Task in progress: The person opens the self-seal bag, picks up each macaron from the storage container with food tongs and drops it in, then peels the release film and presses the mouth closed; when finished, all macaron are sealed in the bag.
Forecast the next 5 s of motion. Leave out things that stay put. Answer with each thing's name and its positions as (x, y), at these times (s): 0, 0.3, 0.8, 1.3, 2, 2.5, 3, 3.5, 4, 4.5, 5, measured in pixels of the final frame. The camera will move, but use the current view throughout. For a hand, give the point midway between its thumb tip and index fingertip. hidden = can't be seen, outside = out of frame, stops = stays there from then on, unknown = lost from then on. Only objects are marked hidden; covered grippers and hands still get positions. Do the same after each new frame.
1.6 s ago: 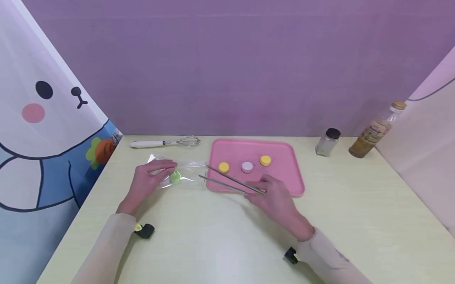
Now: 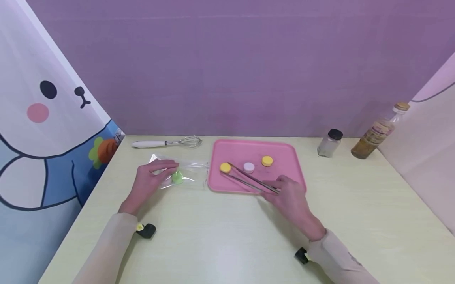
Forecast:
metal food tongs: (252, 181) (252, 181) (245, 182) (228, 183) (216, 179) (211, 177) (210, 176) (212, 176) (218, 180) (237, 183) (264, 180)
yellow macaron: (225, 167) (226, 167) (219, 169) (202, 173) (189, 170) (186, 168) stops
right hand: (262, 191) (261, 191) (255, 192) (239, 194) (223, 189) (218, 185) (215, 185) (219, 186) (227, 191) (248, 194) (273, 191)

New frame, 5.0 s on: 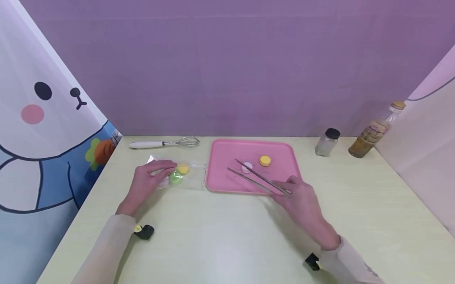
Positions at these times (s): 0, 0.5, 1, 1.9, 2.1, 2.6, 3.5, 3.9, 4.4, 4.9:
metal food tongs: (262, 180) (270, 178) (271, 178) (268, 179) (261, 181) (245, 186) (217, 184) (216, 184) (220, 184) (241, 184)
lavender macaron: (247, 167) (247, 167) (246, 167) (242, 164) (235, 167) (215, 174) (189, 177) stops
right hand: (270, 190) (278, 187) (280, 188) (276, 188) (270, 191) (252, 196) (225, 192) (223, 193) (228, 194) (251, 194)

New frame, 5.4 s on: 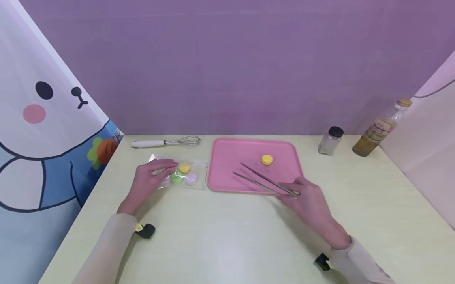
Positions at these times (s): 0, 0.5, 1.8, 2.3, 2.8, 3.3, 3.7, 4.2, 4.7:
metal food tongs: (269, 182) (291, 185) (293, 177) (294, 179) (285, 181) (257, 185) (236, 183) (226, 179) (222, 178)
yellow macaron: (267, 159) (267, 159) (267, 159) (267, 160) (254, 162) (224, 170) (205, 171) (200, 169) (195, 168)
right hand: (278, 192) (300, 195) (302, 186) (302, 188) (293, 191) (264, 195) (245, 194) (236, 189) (229, 186)

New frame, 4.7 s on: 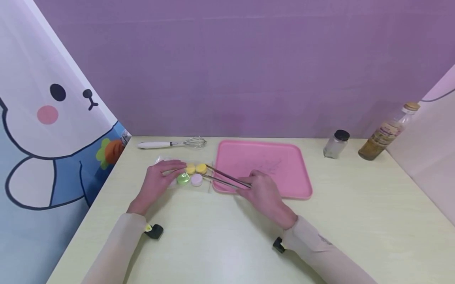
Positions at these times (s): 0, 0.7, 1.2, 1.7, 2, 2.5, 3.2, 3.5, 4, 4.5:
metal food tongs: (227, 179) (230, 178) (260, 181) (300, 189) (329, 195) (356, 196) stops
right hand: (235, 188) (239, 188) (268, 192) (308, 200) (336, 204) (363, 206) (366, 201) (366, 204) (368, 207) (356, 201)

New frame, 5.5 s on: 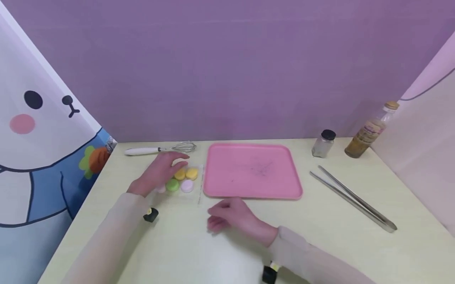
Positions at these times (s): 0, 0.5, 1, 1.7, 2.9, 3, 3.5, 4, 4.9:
clear self-seal bag: (179, 181) (181, 182) (181, 182) (182, 194) (224, 209) (227, 209) (238, 214) (241, 212) (246, 210)
yellow macaron: (180, 174) hidden hidden (181, 187) (210, 216) (213, 215) (224, 222) (226, 220) (230, 216)
lavender macaron: (187, 185) (187, 185) (187, 186) (191, 197) (236, 218) (239, 219) (250, 221) (252, 221) (257, 223)
yellow macaron: (192, 174) (192, 174) (191, 175) (190, 183) (223, 217) (226, 216) (236, 221) (239, 219) (244, 217)
left hand: (186, 161) (193, 164) (194, 169) (188, 172) (192, 185) (194, 187) (207, 192) (215, 190) (218, 194)
right hand: (207, 214) (190, 200) (189, 204) (198, 217) (261, 201) (265, 200) (273, 198) (273, 194) (276, 190)

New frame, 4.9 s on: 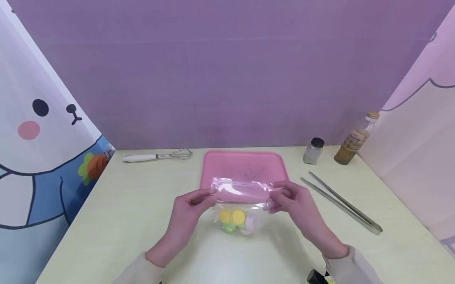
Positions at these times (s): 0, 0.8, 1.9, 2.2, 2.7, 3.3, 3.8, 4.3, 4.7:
clear self-seal bag: (240, 210) (239, 211) (233, 215) (233, 215) (233, 216) (232, 216) (232, 216) (236, 214) (239, 214)
thin clear release film strip: (242, 182) (239, 185) hidden hidden hidden hidden hidden (249, 191) (256, 180)
left hand: (214, 195) (217, 199) (219, 201) (220, 202) stops
right hand: (269, 191) (266, 178) (221, 190) (221, 190) (221, 192) (220, 191) (222, 189) (234, 180) (259, 168)

